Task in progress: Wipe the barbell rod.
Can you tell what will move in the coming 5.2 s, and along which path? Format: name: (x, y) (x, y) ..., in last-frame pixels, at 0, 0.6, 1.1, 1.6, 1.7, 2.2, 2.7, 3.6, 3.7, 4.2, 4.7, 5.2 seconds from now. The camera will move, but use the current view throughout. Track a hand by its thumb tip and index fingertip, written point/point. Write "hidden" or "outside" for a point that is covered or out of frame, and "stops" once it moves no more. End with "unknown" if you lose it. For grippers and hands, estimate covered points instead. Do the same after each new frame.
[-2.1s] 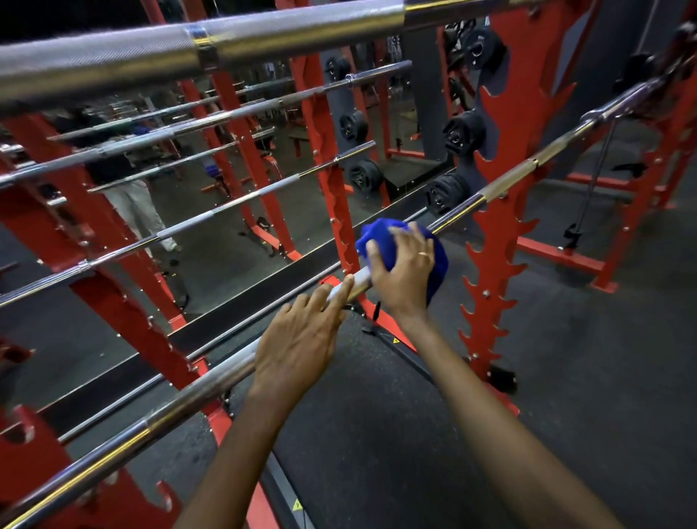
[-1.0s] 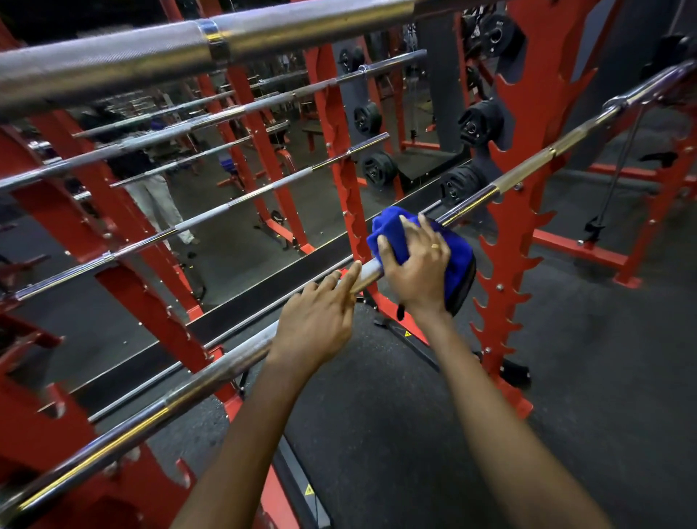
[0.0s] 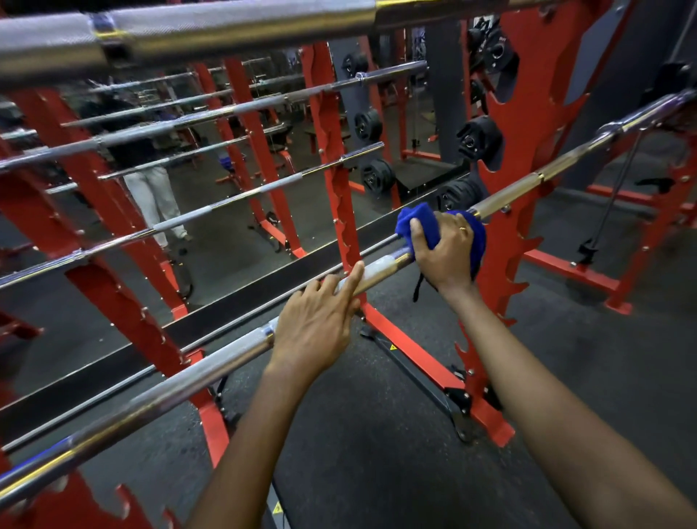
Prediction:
blue and black cleaning cloth: (439, 238) (392, 294) (425, 256) (437, 232) (437, 236) (454, 229) (414, 286) (476, 212) (471, 222) (459, 238) (490, 223) (506, 197)
left hand: (357, 297)/(356, 257) (362, 292)/(354, 258) (355, 304)/(351, 264) (377, 290)/(365, 247) (387, 284)/(373, 250) (385, 286)/(376, 251) (391, 259)/(380, 239) (426, 250)/(414, 229) (428, 248)/(418, 225) (433, 235)/(415, 239) (431, 233)/(421, 223) (456, 237)/(453, 207)
right hand: (420, 219)/(427, 227) (427, 255)/(380, 255) (393, 252)/(428, 235) (417, 213)/(423, 225) (417, 216)/(424, 228) (442, 217)/(456, 209) (447, 242)/(406, 245) (449, 204)/(460, 204) (450, 209)/(459, 205) (490, 209)/(464, 219) (484, 199)/(495, 207) (480, 186)/(485, 195)

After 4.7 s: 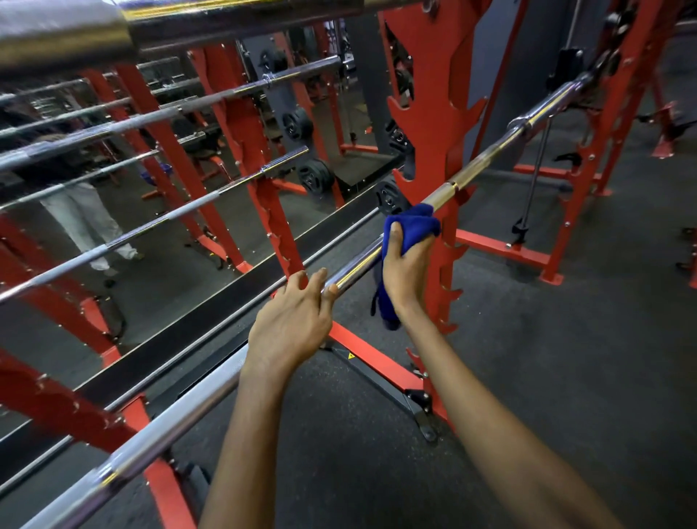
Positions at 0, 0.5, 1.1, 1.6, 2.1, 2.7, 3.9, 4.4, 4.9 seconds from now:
blue and black cleaning cloth: (405, 249) (418, 218) (429, 208) (417, 238) (455, 194) (448, 199) (490, 175) (489, 174) (488, 164)
left hand: (331, 281)/(324, 265) (364, 278)/(358, 241) (369, 267)/(364, 233) (388, 239)/(374, 218) (391, 242)/(383, 210) (400, 245)/(389, 208) (451, 212)/(442, 175) (459, 205)/(445, 170) (452, 198)/(443, 178)
right hand: (394, 225)/(409, 228) (388, 209)/(397, 216) (410, 197)/(430, 190) (446, 198)/(430, 200) (429, 173)/(442, 182) (441, 171)/(455, 178) (475, 150)/(491, 135) (477, 151)/(477, 135) (491, 148)/(498, 139)

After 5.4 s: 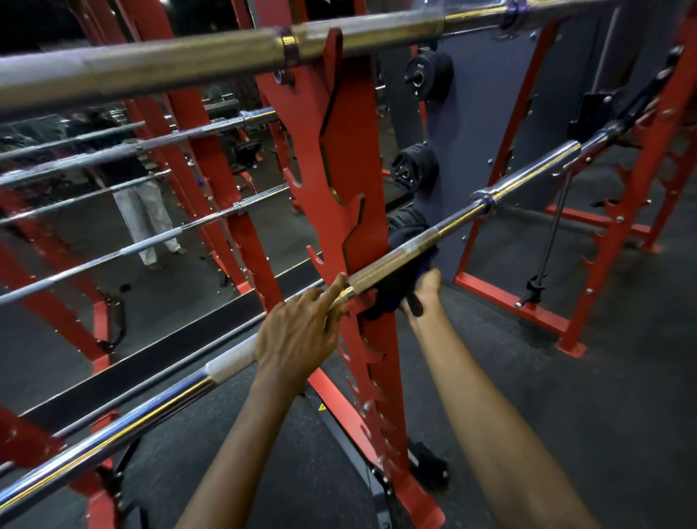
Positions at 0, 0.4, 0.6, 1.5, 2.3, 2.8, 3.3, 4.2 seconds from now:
blue and black cleaning cloth: (401, 273) (432, 253) (426, 243) (429, 251) (422, 246) (411, 261) (433, 250) (432, 237)
left hand: (341, 304)/(339, 271) (342, 311)/(352, 272) (370, 300)/(368, 265) (387, 303)/(375, 261) (379, 305)/(371, 265) (377, 307)/(371, 268) (382, 307)/(372, 263) (421, 273)/(411, 233)
right hand: (430, 254)/(409, 250) (426, 242)/(442, 230) (405, 231)/(429, 195) (430, 231)/(448, 209) (398, 245)/(417, 225) (395, 241)/(405, 206) (426, 217)/(443, 196) (457, 229)/(434, 216)

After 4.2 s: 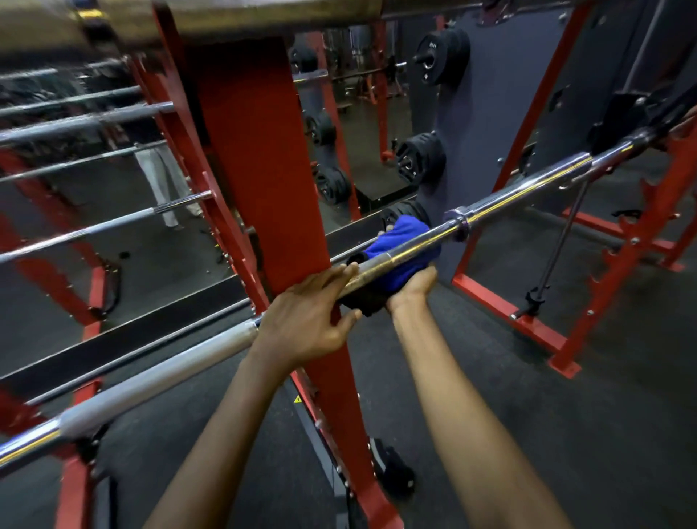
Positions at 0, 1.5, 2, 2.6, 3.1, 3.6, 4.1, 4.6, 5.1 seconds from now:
blue and black cleaning cloth: (392, 260) (435, 237) (439, 233) (470, 197) (452, 234) (469, 229) (455, 209) (478, 218) (501, 194)
left hand: (357, 311)/(353, 260) (371, 307)/(352, 256) (389, 274)/(370, 259) (391, 279)/(375, 251) (393, 277)/(374, 253) (391, 277)/(373, 255) (394, 278)/(375, 250) (432, 255)/(418, 228) (446, 241)/(423, 240)
right hand: (423, 253)/(396, 235) (417, 219)/(418, 202) (427, 242)/(442, 218) (453, 211)/(453, 177) (446, 217)/(471, 193) (466, 190)/(473, 184) (439, 236)/(443, 222) (484, 202)/(480, 185) (489, 178)/(487, 181)

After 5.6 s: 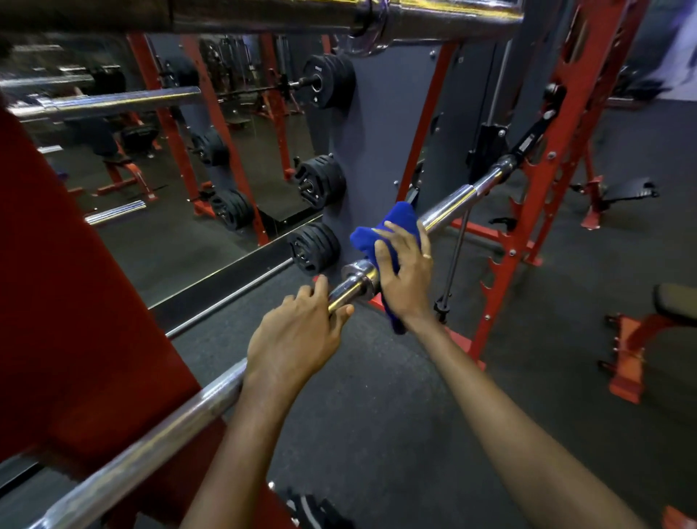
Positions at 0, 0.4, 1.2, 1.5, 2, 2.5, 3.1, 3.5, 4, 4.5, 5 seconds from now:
blue and black cleaning cloth: (390, 251) (387, 275) (398, 281) (413, 250) (428, 224) (429, 229) (432, 222) (424, 233) (422, 236) (373, 284) (424, 251)
left hand: (350, 302)/(323, 281) (350, 301)/(325, 272) (357, 296)/(333, 260) (366, 289)/(337, 256) (378, 269)/(360, 256) (384, 260)/(364, 251) (352, 252)/(354, 275) (355, 301)/(332, 284) (364, 297)/(333, 269) (372, 291)/(340, 265) (397, 280)/(372, 247)
right hand: (383, 241)/(380, 229) (418, 252)/(382, 244) (404, 263)/(409, 252) (395, 256)/(397, 229) (404, 218)/(400, 214) (416, 221)/(413, 205) (419, 212)/(423, 197) (413, 225)/(414, 202) (414, 236)/(438, 219) (398, 250)/(367, 239) (414, 243)/(415, 227)

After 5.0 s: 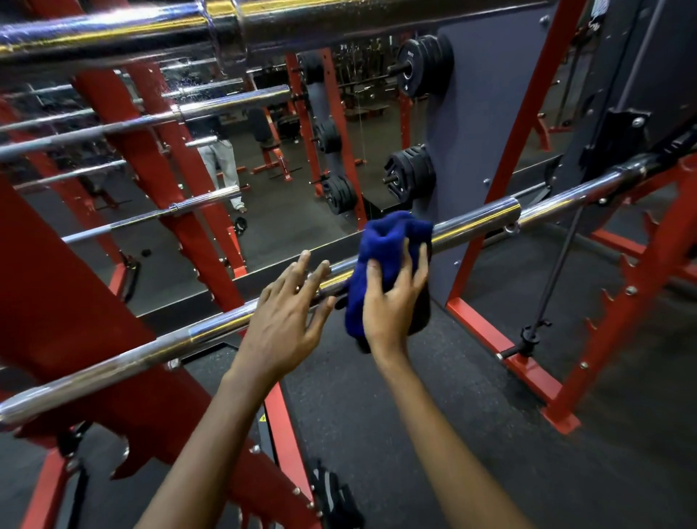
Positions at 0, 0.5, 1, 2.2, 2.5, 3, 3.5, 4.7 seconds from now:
blue and black cleaning cloth: (390, 273) (415, 249) (448, 230) (390, 270) (379, 290) (466, 229) (485, 213) (400, 284)
left hand: (332, 299)/(323, 260) (347, 300)/(333, 254) (351, 288)/(337, 270) (340, 248)/(341, 253) (338, 248)/(336, 257) (400, 272)/(380, 233) (428, 263)/(394, 242) (345, 262)/(333, 257)
right hand: (369, 263)/(394, 244) (396, 237)/(406, 224) (436, 207)/(444, 212) (429, 255)/(406, 244) (391, 262)/(399, 251) (427, 246)/(460, 212) (467, 203)/(478, 191) (405, 248)/(384, 239)

